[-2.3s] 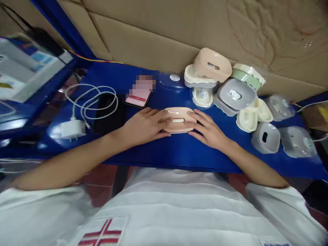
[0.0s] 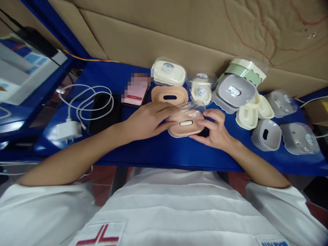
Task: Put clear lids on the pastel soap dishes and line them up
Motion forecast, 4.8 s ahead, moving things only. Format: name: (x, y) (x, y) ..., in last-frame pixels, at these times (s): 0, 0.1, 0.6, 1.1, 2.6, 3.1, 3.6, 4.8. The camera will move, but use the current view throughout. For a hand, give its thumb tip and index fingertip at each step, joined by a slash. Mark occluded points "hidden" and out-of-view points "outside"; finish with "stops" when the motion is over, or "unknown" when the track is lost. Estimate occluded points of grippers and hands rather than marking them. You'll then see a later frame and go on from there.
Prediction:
peach soap dish with cream insert: (186, 124) (186, 124) (186, 120) (188, 120) (129, 57) (125, 71) (125, 74) (125, 74)
clear lid with sticker: (186, 111) (186, 111) (186, 115) (189, 114) (126, 46) (121, 63) (123, 66) (123, 66)
peach slotted soap dish: (170, 96) (170, 96) (170, 96) (170, 96) (170, 96) (170, 96) (180, 105) (188, 115)
left hand: (177, 124)/(182, 111) (176, 125)/(181, 112) (178, 130)/(185, 120) (177, 130)/(187, 119) (135, 70)/(120, 37) (126, 80)/(113, 60) (173, 123)/(178, 117) (168, 77)/(168, 65)
right hand: (192, 136)/(196, 122) (191, 135)/(195, 120) (193, 132)/(189, 111) (196, 134)/(195, 106) (195, 128)/(189, 113) (192, 125)/(187, 107) (190, 128)/(189, 106) (193, 131)/(183, 126)

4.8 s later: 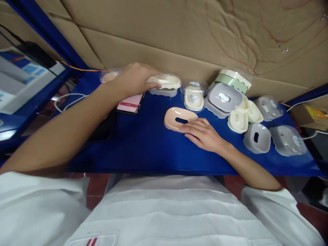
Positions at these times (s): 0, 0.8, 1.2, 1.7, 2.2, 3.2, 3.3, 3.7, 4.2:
peach slotted soap dish: (181, 120) (206, 120) (194, 123) (184, 131) (176, 139) (178, 130) (178, 130) (176, 131) (177, 128)
cream soap dish tray: (165, 82) (166, 114) (163, 126) (163, 126) (163, 126) (172, 144) (172, 145) (175, 131) (177, 128)
clear lid with sticker: (165, 79) (169, 108) (171, 108) (167, 108) (165, 109) (168, 109) (169, 108) (170, 106) (178, 118)
left hand: (162, 85)/(162, 74) (163, 114)/(168, 105) (166, 113)/(167, 106) (159, 112)/(161, 110) (165, 121)/(171, 115) (163, 121)/(169, 108) (164, 120)/(169, 107) (167, 117)/(172, 104) (172, 130)/(180, 116)
right hand: (186, 135)/(178, 130) (200, 129)/(202, 119) (194, 135)/(188, 124) (184, 147)/(175, 134) (178, 157)/(171, 143) (186, 142)/(175, 137) (186, 142)/(175, 136) (184, 141)/(174, 136) (194, 137)/(197, 116)

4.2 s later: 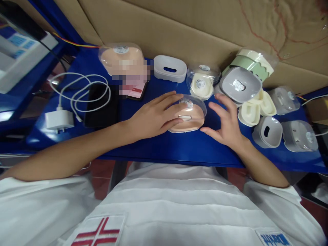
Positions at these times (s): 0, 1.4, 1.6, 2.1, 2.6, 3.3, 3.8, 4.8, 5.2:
peach slotted soap dish: (186, 118) (172, 88) (129, 48) (117, 43) (126, 47) (103, 42) (99, 40) (98, 42) (98, 42)
cream soap dish tray: (186, 118) (170, 89) (127, 50) (114, 44) (125, 48) (101, 43) (97, 41) (99, 42) (99, 42)
clear lid with sticker: (188, 107) (169, 82) (124, 38) (108, 32) (120, 34) (97, 29) (92, 27) (87, 28) (87, 28)
grey slotted soap dish: (170, 69) (170, 69) (170, 69) (170, 69) (170, 69) (170, 69) (170, 69) (170, 68) (173, 83)
left hand: (180, 120)/(189, 106) (166, 106)/(170, 79) (138, 73)/(124, 30) (131, 71)/(109, 23) (136, 69)/(116, 23) (126, 62)/(87, 21) (118, 59)/(86, 19) (170, 100)/(175, 80) (171, 112)/(178, 103)
right hand: (203, 129)/(211, 106) (193, 129)/(200, 100) (193, 128)/(194, 102) (192, 129)/(189, 107) (193, 128)/(187, 109) (192, 129)/(186, 112) (193, 129)/(186, 114) (204, 109)/(203, 106) (207, 111)/(206, 97)

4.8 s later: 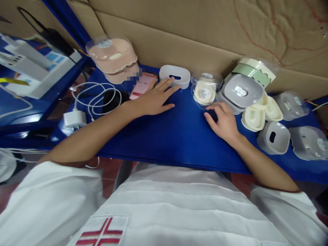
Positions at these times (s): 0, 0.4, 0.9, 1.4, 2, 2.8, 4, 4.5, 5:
grey slotted soap dish: (175, 77) (177, 89) (182, 107) (183, 109) (186, 120) (182, 112) (188, 116) (185, 125) (190, 129)
cream soap dish tray: (204, 94) (205, 93) (206, 93) (198, 91) (197, 96) (187, 128) (187, 117) (186, 125) (191, 129)
clear lid with sticker: (205, 93) (205, 93) (205, 93) (205, 93) (205, 93) (205, 93) (205, 93) (179, 89) (177, 102)
left hand: (174, 105)/(179, 87) (174, 116)/(181, 107) (176, 122)/(182, 115) (175, 124)/(183, 118) (178, 130)/(179, 129) (180, 124)/(182, 119) (178, 124)/(184, 123) (177, 109)/(182, 97) (171, 116)/(176, 102)
right hand: (206, 114)/(205, 110) (209, 116)/(209, 102) (208, 114)/(214, 101) (208, 115)/(203, 99) (202, 116)/(194, 108) (195, 137)/(187, 132) (199, 134)/(190, 118) (194, 141)/(187, 132) (200, 141)/(192, 136)

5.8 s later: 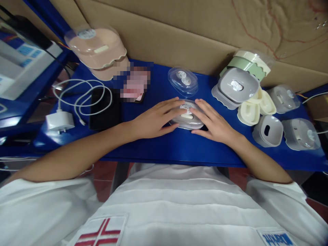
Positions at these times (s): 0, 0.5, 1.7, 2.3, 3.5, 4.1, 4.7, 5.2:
grey slotted soap dish: (187, 118) (186, 114) (171, 75) stops
cream soap dish tray: (187, 117) (186, 113) (171, 76) stops
clear lid with sticker: (186, 111) (185, 108) (171, 67) stops
grey slotted soap dish: (238, 85) (238, 85) (241, 83) (238, 83) (180, 109) (191, 105) (179, 115) (181, 112)
cream soap dish tray: (249, 113) (249, 113) (249, 113) (249, 113) (250, 114) (184, 126) (178, 129) (180, 113)
left hand: (177, 126)/(188, 112) (176, 123)/(189, 110) (172, 118)/(183, 105) (175, 125)/(181, 119) (173, 124)/(175, 118) (176, 119)/(181, 110) (177, 134)/(178, 126) (167, 119)/(172, 119)
right hand: (192, 134)/(188, 109) (193, 130)/(188, 108) (217, 98)/(218, 84) (225, 95)/(229, 89) (240, 118)/(245, 119) (200, 133)/(198, 132) (191, 126)/(182, 116) (190, 128)/(186, 118)

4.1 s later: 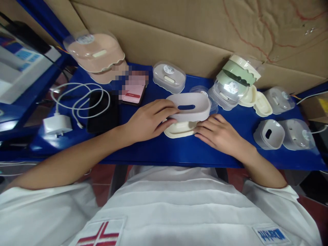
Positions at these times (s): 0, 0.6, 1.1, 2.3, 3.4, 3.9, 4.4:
grey slotted soap dish: (188, 107) (177, 118) (179, 115) (178, 115) (176, 108) (187, 105) (199, 92)
cream soap dish tray: (181, 128) (176, 131) (178, 116) (177, 113) (175, 108) (186, 105) (199, 93)
clear lid with sticker: (209, 103) (209, 103) (209, 103) (178, 109) (176, 103) (188, 100) (201, 87)
clear lid with sticker: (202, 93) (202, 93) (202, 93) (202, 93) (199, 100) (208, 117) (199, 116)
left hand: (174, 122)/(179, 113) (175, 135)/(176, 128) (165, 121)/(170, 121) (166, 120)/(177, 108) (165, 115)/(171, 103) (171, 116)/(181, 101) (174, 122)/(184, 108)
right hand: (197, 135)/(196, 134) (189, 127)/(180, 118) (188, 129)/(184, 120) (191, 125)/(183, 111) (194, 117)/(195, 100) (197, 120)/(201, 116) (196, 116)/(197, 97)

